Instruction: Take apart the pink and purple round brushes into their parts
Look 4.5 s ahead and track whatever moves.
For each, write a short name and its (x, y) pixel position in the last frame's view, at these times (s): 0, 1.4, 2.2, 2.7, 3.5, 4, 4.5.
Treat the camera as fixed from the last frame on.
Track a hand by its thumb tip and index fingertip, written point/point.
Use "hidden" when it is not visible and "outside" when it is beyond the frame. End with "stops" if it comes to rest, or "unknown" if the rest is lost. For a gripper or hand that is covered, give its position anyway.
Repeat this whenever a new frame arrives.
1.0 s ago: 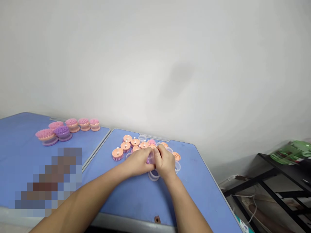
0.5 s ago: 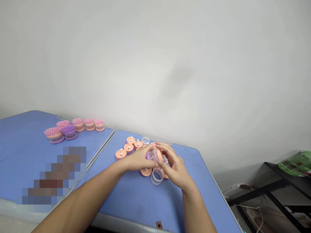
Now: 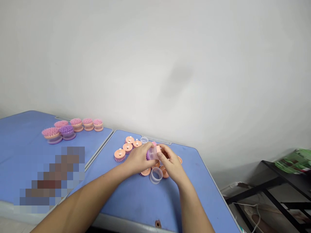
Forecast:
purple brush head: (149, 154) (150, 146) (150, 149) (153, 150) (153, 146) (152, 149) (152, 151)
clear plastic brush body: (154, 153) (154, 146) (156, 148) (161, 152) (161, 149) (160, 149) (161, 152)
peach brush cap: (158, 152) (177, 149) (175, 152) stops
left hand: (156, 160)/(154, 153) (157, 153)/(155, 144) (159, 155)/(158, 145) (159, 157)/(158, 143) (158, 153)/(157, 140) (155, 146)/(152, 143) (158, 158)/(157, 147)
right hand: (158, 152)/(154, 144) (172, 146)/(179, 147) (178, 143)/(177, 146) (162, 145)/(159, 152) (163, 146)/(160, 146) (158, 153)/(158, 144) (162, 147)/(157, 146)

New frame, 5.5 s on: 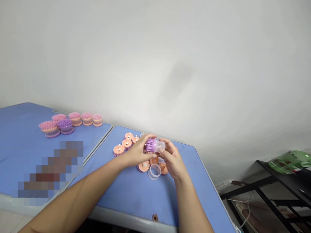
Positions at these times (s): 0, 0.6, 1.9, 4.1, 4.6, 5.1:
purple brush head: (151, 146) (145, 137) hidden (119, 140) stops
clear plastic brush body: (160, 146) (182, 143) (182, 153) (185, 157) stops
pink and peach brush head: (49, 126) (49, 126) (49, 126) (156, 144) (155, 152) (150, 147)
clear plastic brush body: (52, 132) (52, 132) (52, 132) (162, 152) (161, 151) (158, 149)
purple brush cap: (53, 135) (53, 135) (53, 135) (163, 153) (163, 152) (161, 149)
left hand: (157, 155)/(156, 138) (145, 130)/(145, 137) unknown
right hand: (160, 149)/(159, 141) (182, 140)/(185, 135) (178, 148)/(183, 148) (168, 142)/(155, 145) (164, 142)/(156, 153) (162, 144)/(156, 147)

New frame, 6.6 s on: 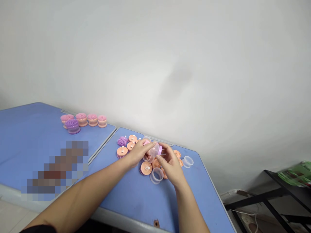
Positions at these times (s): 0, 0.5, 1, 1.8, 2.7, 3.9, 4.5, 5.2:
pink and peach brush head: (147, 145) (148, 148) (153, 151) (159, 154) (159, 152) (156, 147) (152, 150) (164, 155)
clear plastic brush body: (154, 150) (155, 147) (160, 148) (166, 154) (166, 153) (165, 151) (168, 149) (186, 153)
purple brush cap: (159, 150) (189, 146) (188, 156) (186, 174) stops
left hand: (158, 142)/(154, 148) (153, 137)/(149, 146) (158, 144)/(155, 146) (164, 162)/(165, 149) (166, 161)/(162, 150) (163, 151)/(157, 148) (155, 140)/(155, 152) (167, 163)/(165, 154)
right hand: (157, 154)/(158, 144) (182, 148)/(190, 141) unknown

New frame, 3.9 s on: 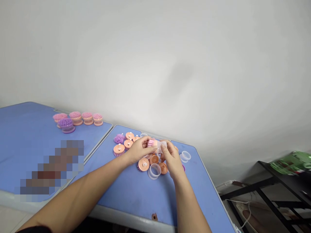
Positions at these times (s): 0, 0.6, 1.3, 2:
pink and peach brush head: (152, 144) (149, 147) (161, 151) hidden
clear plastic brush body: (162, 147) (164, 145) (183, 149) hidden
left hand: (159, 148)/(153, 145) (152, 137)/(151, 149) (164, 159)/(161, 150) (172, 163)/(175, 162)
right hand: (161, 144)/(158, 144) (165, 150)/(166, 142) (181, 146)/(184, 145) (177, 144)/(178, 144)

